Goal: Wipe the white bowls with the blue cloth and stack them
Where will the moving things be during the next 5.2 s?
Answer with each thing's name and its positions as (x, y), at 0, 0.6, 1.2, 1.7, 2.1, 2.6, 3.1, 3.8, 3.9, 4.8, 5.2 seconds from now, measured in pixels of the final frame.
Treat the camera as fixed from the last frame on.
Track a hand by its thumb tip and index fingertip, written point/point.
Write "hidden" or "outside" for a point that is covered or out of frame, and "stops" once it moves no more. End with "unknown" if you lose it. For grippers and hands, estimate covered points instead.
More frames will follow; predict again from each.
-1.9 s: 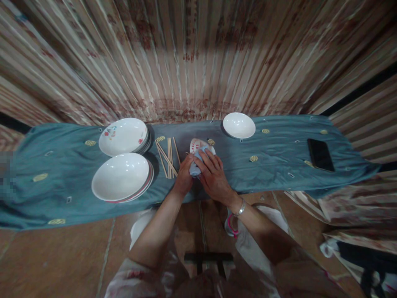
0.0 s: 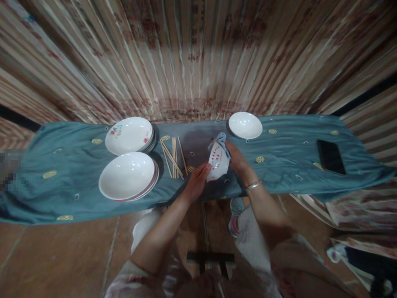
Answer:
white bowl with red flower pattern: (218, 161) (208, 159) (201, 158) (199, 155) (196, 153) (198, 152) (201, 150) (210, 156) (210, 157) (214, 158) (211, 157)
light blue cloth: (223, 143) (219, 145) (218, 150) (216, 155) (208, 160) (199, 163) (199, 163) (208, 151) (209, 150) (223, 138) (222, 139)
left hand: (210, 164)/(216, 166) (200, 156)/(206, 158) (186, 151)/(193, 146) (182, 151)/(188, 143) (184, 151)/(190, 144) (189, 153)/(196, 147) (188, 151)/(203, 149) (200, 154)/(207, 155) (202, 156)/(207, 158) (204, 156)/(209, 158) (202, 152)/(210, 160)
right hand: (219, 145)/(215, 146) (218, 142)/(211, 146) (216, 151)/(212, 147) (215, 158)/(212, 151) (207, 168)/(211, 151) (202, 175)/(195, 158) (203, 173)/(196, 157) (208, 156)/(206, 141) (209, 154)/(207, 140) (222, 140)/(216, 141) (222, 141)/(215, 141)

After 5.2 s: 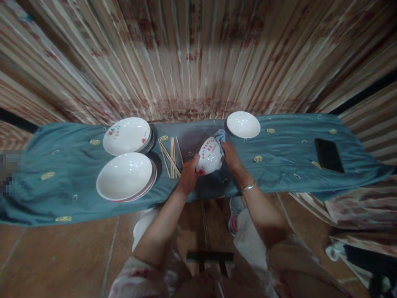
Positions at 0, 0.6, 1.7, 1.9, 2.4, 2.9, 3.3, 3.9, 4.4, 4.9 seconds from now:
white bowl with red flower pattern: (209, 156) (202, 157) (194, 158) (194, 159) (193, 155) (193, 153) (198, 150) (203, 150) (207, 156) (209, 158)
light blue cloth: (220, 139) (216, 145) (213, 156) (212, 157) (205, 163) (198, 165) (196, 164) (199, 164) (205, 162) (218, 150)
left hand: (199, 152)/(208, 160) (188, 152)/(198, 147) (178, 146)/(185, 142) (179, 149)/(185, 143) (179, 150)/(184, 144) (180, 149)/(187, 144) (187, 152)/(196, 151) (198, 152)/(201, 160) (202, 154)/(203, 165) (204, 156)/(210, 161)
right hand: (219, 140)/(213, 141) (215, 144)/(208, 145) (211, 156)/(205, 154) (210, 160)/(206, 153) (204, 172)/(209, 154) (200, 177)/(198, 157) (201, 176)/(191, 161) (201, 172)/(195, 156) (206, 164)/(204, 146) (219, 152)/(214, 144)

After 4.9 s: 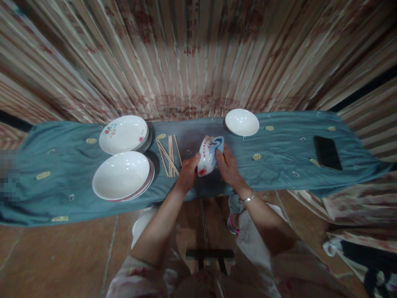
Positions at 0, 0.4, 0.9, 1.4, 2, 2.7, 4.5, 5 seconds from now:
white bowl with red flower pattern: (207, 156) (206, 155) (202, 155) (197, 154) (194, 155) (192, 153) (198, 152) (200, 156)
light blue cloth: (216, 148) (219, 146) (218, 149) (214, 153) (207, 159) (198, 165) (200, 156) (205, 152)
left hand: (202, 154)/(208, 160) (199, 151)/(205, 158) (192, 148)/(201, 152) (185, 146)/(194, 144) (182, 145)/(190, 141) (177, 149)/(185, 142) (189, 148)/(197, 147) (192, 149)/(200, 148)
right hand: (217, 151)/(212, 142) (220, 147)/(212, 143) (218, 150)/(211, 148) (212, 157)/(210, 148) (205, 165)/(210, 150) (198, 178)/(205, 157) (204, 162)/(202, 145) (212, 153)/(208, 141)

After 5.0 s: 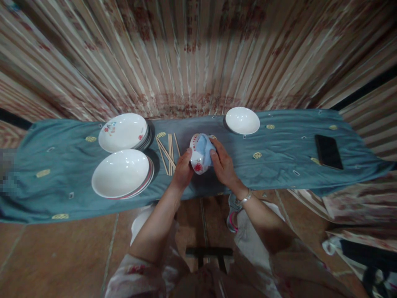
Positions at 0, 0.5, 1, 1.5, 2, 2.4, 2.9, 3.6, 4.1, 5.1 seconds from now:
light blue cloth: (205, 150) (209, 147) (209, 149) (207, 151) (203, 156) (202, 157) (201, 155) (204, 151) (203, 155) (201, 152)
left hand: (192, 147)/(200, 146) (191, 146)/(199, 144) (186, 144)/(194, 142) (182, 143)/(190, 140) (180, 144)/(189, 139) (180, 145)/(190, 139) (182, 146)/(192, 141) stops
right hand: (212, 151)/(208, 140) (216, 149)/(211, 139) (215, 151)/(211, 141) (211, 158)/(210, 144) (210, 160)/(206, 150) (210, 162)/(204, 153) (206, 164)/(203, 149) (206, 161)/(207, 146) (207, 163)/(206, 152) (205, 164)/(205, 146)

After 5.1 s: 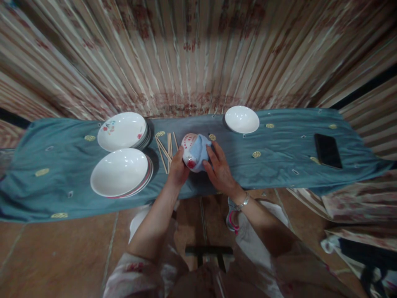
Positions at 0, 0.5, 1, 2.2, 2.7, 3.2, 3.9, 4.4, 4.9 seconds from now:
white bowl with red flower pattern: (193, 152) (193, 153) (193, 153) (208, 165) (211, 160) (200, 154) (191, 156) (193, 154) (199, 147)
light blue cloth: (200, 151) (202, 149) (204, 149) (206, 145) (211, 138) (210, 141) (207, 151) (205, 161) (211, 156)
left hand: (182, 143)/(192, 140) (183, 143)/(192, 139) (182, 145)/(190, 139) (202, 157)/(207, 158) (202, 157)/(206, 157) (189, 149)/(196, 146) (176, 150)/(180, 142) (178, 150)/(181, 142) (183, 146)/(187, 139)
right hand: (203, 163)/(204, 145) (204, 160)/(206, 144) (208, 161)/(207, 147) (211, 149)/(206, 136) (216, 135)/(208, 141) (214, 135)/(203, 139) (208, 155)/(204, 152) (203, 172)/(211, 149) (212, 164)/(212, 151)

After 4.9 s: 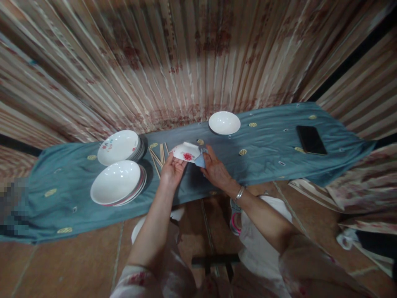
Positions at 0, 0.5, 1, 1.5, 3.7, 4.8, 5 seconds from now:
white bowl with red flower pattern: (187, 152) (191, 148) (200, 141) (217, 125) (225, 121) stops
light blue cloth: (200, 160) (206, 153) (219, 159) (232, 150) (214, 150) (153, 195) (153, 195)
left hand: (172, 153)/(176, 146) (176, 144)/(184, 146) (182, 151)/(176, 147) (206, 136)/(200, 132) (203, 138)/(193, 129) (100, 193)/(100, 188) (104, 192)/(102, 186)
right hand: (202, 167)/(201, 154) (204, 157)/(203, 149) (214, 147)/(219, 156) (231, 134)/(234, 144) (204, 139)/(210, 147) (139, 193)/(135, 168) (139, 192)/(134, 168)

